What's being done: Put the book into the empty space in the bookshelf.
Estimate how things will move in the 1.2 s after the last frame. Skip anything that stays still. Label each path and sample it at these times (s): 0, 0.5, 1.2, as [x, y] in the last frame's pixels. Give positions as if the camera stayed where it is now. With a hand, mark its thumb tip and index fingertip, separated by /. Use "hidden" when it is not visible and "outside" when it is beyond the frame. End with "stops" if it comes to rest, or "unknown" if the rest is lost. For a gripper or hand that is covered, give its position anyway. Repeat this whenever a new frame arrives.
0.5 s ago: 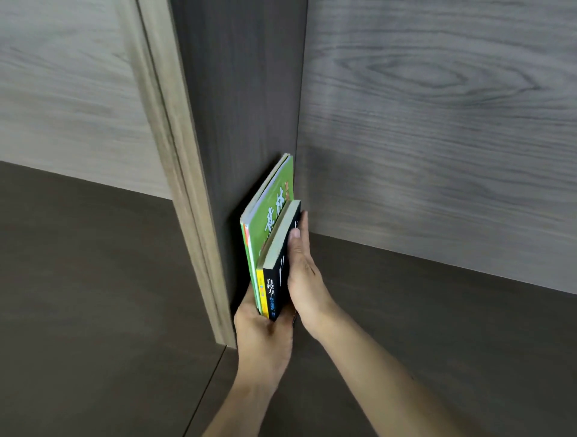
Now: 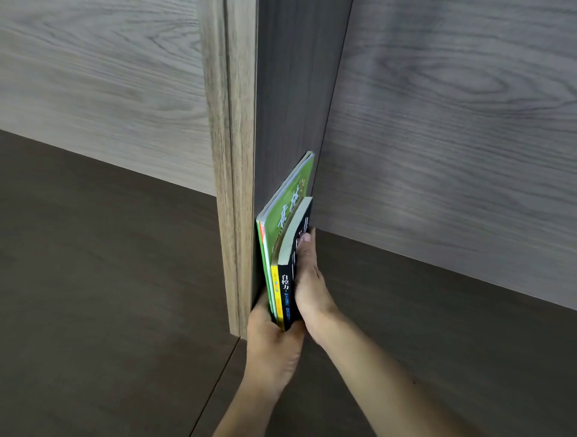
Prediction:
left hand: [310, 315]/[303, 286] [314, 313]/[308, 299] [314, 315]/[302, 282]

